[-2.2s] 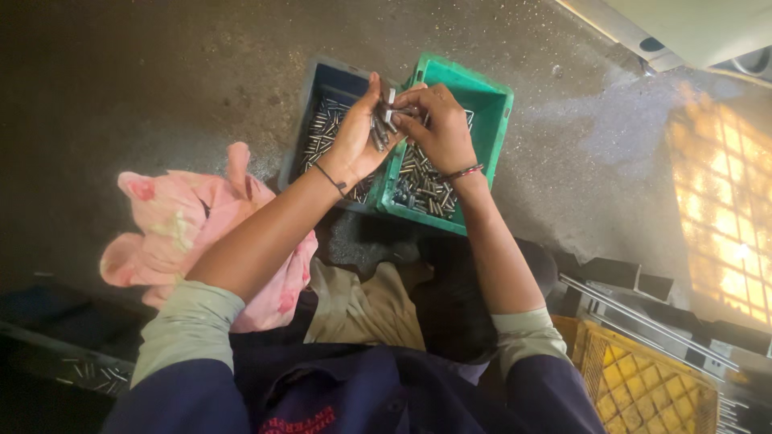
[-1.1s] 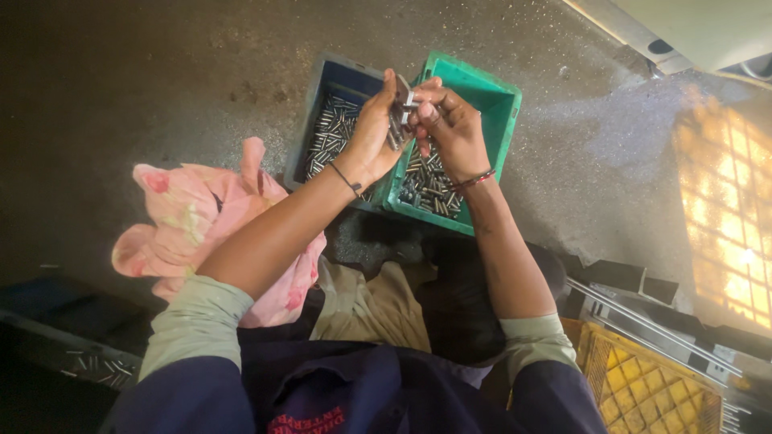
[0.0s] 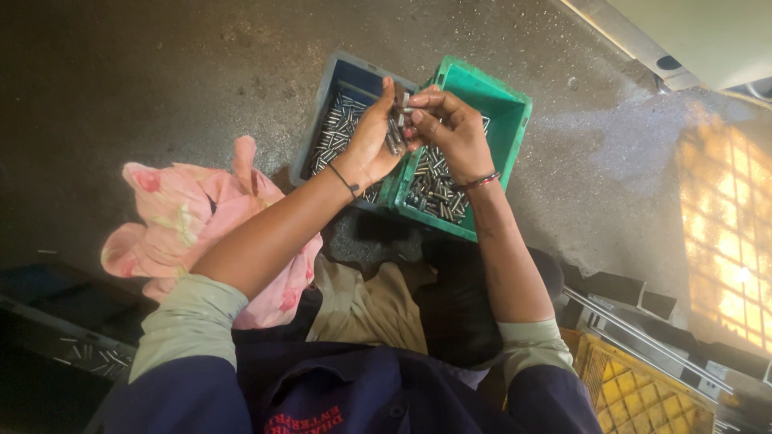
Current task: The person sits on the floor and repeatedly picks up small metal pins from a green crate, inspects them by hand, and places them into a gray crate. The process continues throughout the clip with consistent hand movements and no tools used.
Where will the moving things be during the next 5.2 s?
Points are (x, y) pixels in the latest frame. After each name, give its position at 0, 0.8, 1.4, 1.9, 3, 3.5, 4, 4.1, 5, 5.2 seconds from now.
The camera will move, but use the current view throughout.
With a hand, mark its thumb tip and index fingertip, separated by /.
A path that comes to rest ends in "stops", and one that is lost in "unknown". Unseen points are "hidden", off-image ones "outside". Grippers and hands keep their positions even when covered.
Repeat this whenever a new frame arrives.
handful of small metal pins: (396, 136) (389, 134) (393, 137) (387, 133) (391, 132) (413, 134) (415, 127) (415, 126) (417, 114) (420, 110)
left hand: (386, 82)/(428, 96) (374, 78)/(416, 91) (386, 78)/(432, 94) (373, 74)/(412, 88) (377, 73)/(424, 86) (375, 72)/(422, 84) (389, 79)/(424, 98) (383, 78)/(420, 97) (383, 73)/(406, 98) (388, 78)/(412, 104)
right hand: (417, 115)/(413, 104) (399, 142)/(405, 123) (420, 111)/(413, 105) (398, 135)/(400, 135) (442, 99)/(425, 115) (416, 119)/(405, 116) (417, 113)/(414, 102) (418, 113)/(413, 103) (437, 107)/(419, 103) (438, 98)/(419, 96)

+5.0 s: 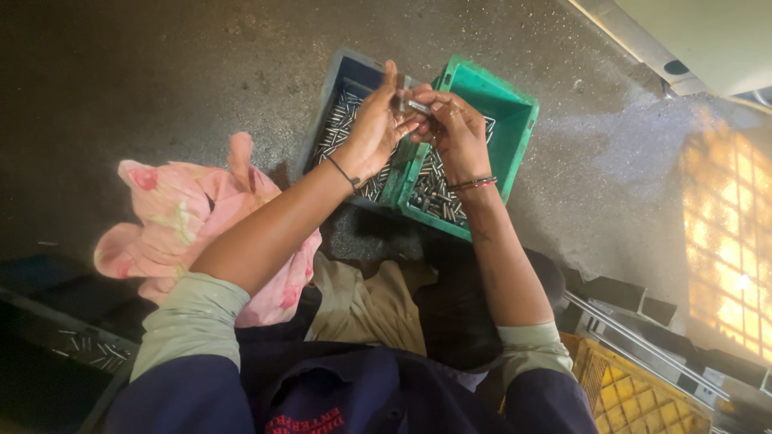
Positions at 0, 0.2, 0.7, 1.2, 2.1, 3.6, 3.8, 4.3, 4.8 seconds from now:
small flat metal gauge: (403, 95) (407, 96) (382, 74) (394, 74) (395, 77) (397, 80) (398, 80) (397, 84) (399, 67)
handful of small metal pins: hidden hidden hidden hidden hidden (451, 145) (486, 134) (465, 137) (456, 98)
left hand: (386, 69)/(410, 94) (392, 74)/(415, 100) (362, 53)/(388, 72) (376, 55)/(391, 76) (380, 57)/(392, 82) (384, 59)/(398, 82) (384, 60)/(393, 84) (384, 63)/(394, 86) (385, 73)/(402, 74)
right hand: (441, 104)/(423, 99) (442, 95)/(423, 93) (432, 109)/(421, 102) (437, 119)/(448, 100) (420, 161)/(433, 138) (452, 128)/(451, 124) (512, 122)/(498, 116) (485, 137)/(484, 126) (490, 83)/(478, 77)

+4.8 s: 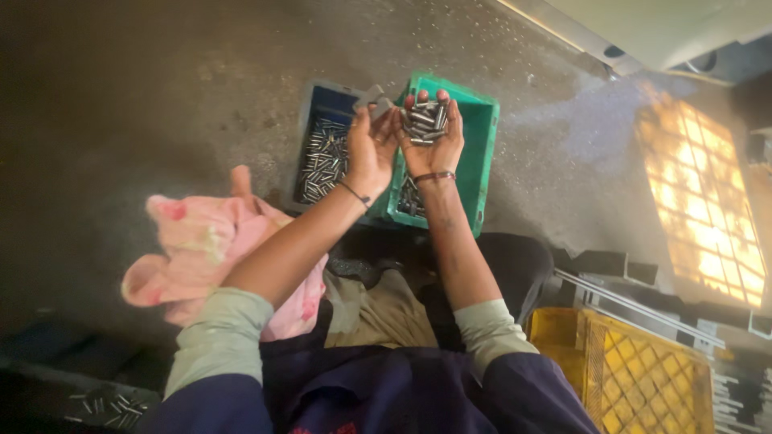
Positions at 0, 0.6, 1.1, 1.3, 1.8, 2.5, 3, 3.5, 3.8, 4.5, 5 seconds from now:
small flat metal gauge: (373, 101) (377, 106) (391, 119) (394, 119) (399, 122) (393, 126) (391, 124) (383, 117) (374, 114) (396, 125) (374, 118)
handful of small metal pins: (427, 121) (385, 144) (393, 154) (390, 154) (394, 156) (389, 160) (388, 158) (384, 151) (376, 149) (389, 156) (379, 151)
left hand: (361, 108)/(376, 106) (368, 115)/(385, 112) (374, 116)/(393, 128) (376, 113)/(398, 128) (381, 111)/(408, 127) (376, 118)/(398, 133) (373, 112)/(397, 128) (365, 107)/(387, 123) (356, 109)/(376, 123) (378, 110)/(403, 124) (357, 108)/(377, 124)
right hand: (455, 104)/(443, 100) (404, 100)/(391, 93) (424, 116)/(425, 97) (422, 123)/(414, 116) (419, 123)/(411, 119) (409, 118)/(404, 118) (407, 129)/(405, 120) (428, 115)/(414, 120) (391, 153)/(392, 140) (405, 128)/(402, 124) (416, 121)/(406, 129)

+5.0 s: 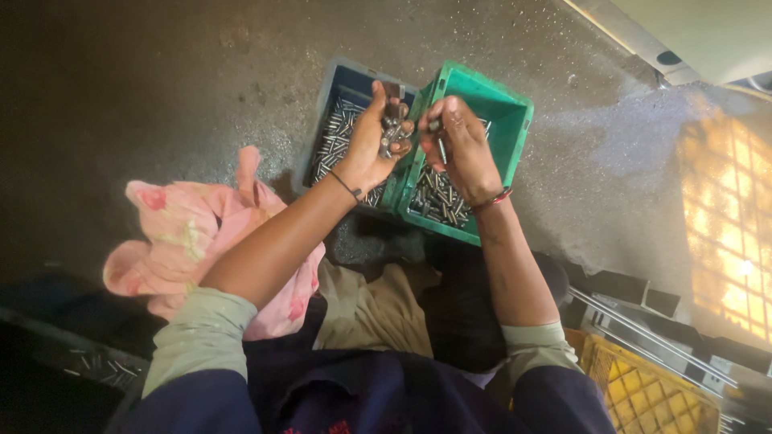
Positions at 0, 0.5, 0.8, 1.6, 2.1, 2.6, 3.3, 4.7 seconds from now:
small flat metal gauge: (392, 98) (395, 98) (404, 104) (410, 108) (391, 99) (404, 108) (404, 106) (397, 105)
left hand: (374, 84)/(395, 104) (377, 85)/(396, 106) (388, 90)/(409, 110) (391, 88)/(418, 114) (371, 85)/(391, 109) (384, 87)/(413, 114) (384, 80)/(416, 107) (379, 84)/(401, 106)
right hand: (440, 107)/(426, 115) (416, 129)/(418, 122) (426, 112)/(417, 105) (426, 116)/(424, 110) (387, 152)/(395, 133) (433, 116)/(425, 104) (430, 110)/(414, 109) (412, 116)/(407, 105)

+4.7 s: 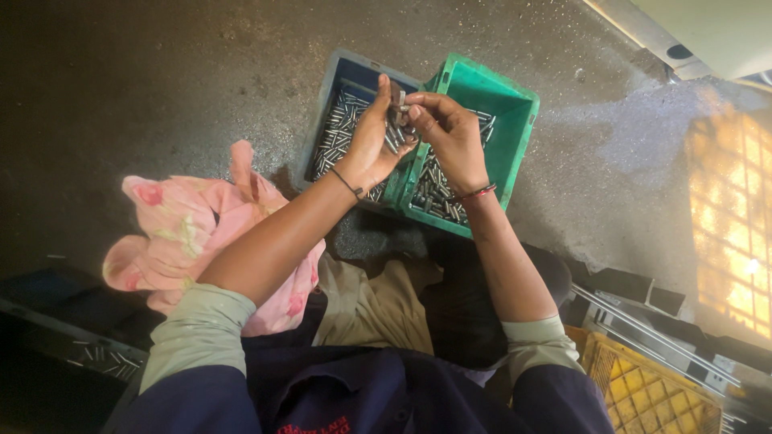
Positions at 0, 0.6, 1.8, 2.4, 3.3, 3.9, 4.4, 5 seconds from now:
small flat metal gauge: (398, 101) (402, 107) (400, 100) (402, 101) (385, 92) (402, 102) (404, 107) (405, 108)
left hand: (380, 79)/(402, 101) (384, 81)/(408, 109) (382, 86)/(401, 106) (382, 87)/(405, 106) (363, 80)/(388, 97) (382, 81)/(409, 99) (386, 82)/(429, 97) (386, 88)/(419, 107)
right hand: (413, 112)/(408, 101) (412, 113)/(407, 104) (411, 122)/(416, 111) (430, 111)/(423, 96) (424, 114)/(422, 103) (420, 113)/(414, 100) (427, 115)/(417, 104) (431, 110)/(417, 113)

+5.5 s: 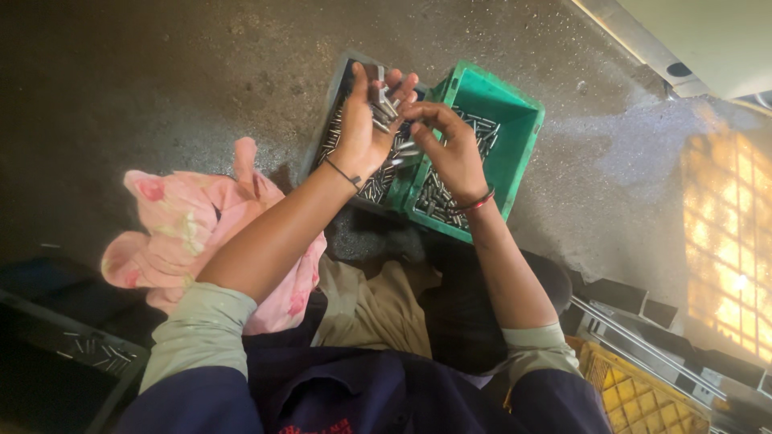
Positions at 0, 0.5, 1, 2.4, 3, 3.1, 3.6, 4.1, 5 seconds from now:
small flat metal gauge: (375, 82) (401, 102) (407, 108) (400, 102) (392, 98) (392, 98) (400, 108) (406, 112) (401, 101)
handful of small metal pins: (384, 113) (399, 132) (401, 136) (400, 131) (391, 133) (393, 132) (396, 141) (402, 142) (401, 131)
left hand: (353, 66)/(379, 84) (384, 79)/(414, 97) (388, 81)/(414, 100) (384, 80)/(423, 98) (374, 81)/(402, 102) (376, 77)/(403, 102) (386, 88)/(418, 104) (392, 92)/(417, 112) (382, 80)/(415, 98)
right hand: (414, 129)/(409, 114) (419, 134)/(417, 112) (426, 115)/(421, 103) (418, 126)/(418, 116) (414, 139)/(401, 125) (422, 125)/(407, 119) (420, 118)/(411, 114) (419, 114)/(416, 113) (423, 119)/(417, 106)

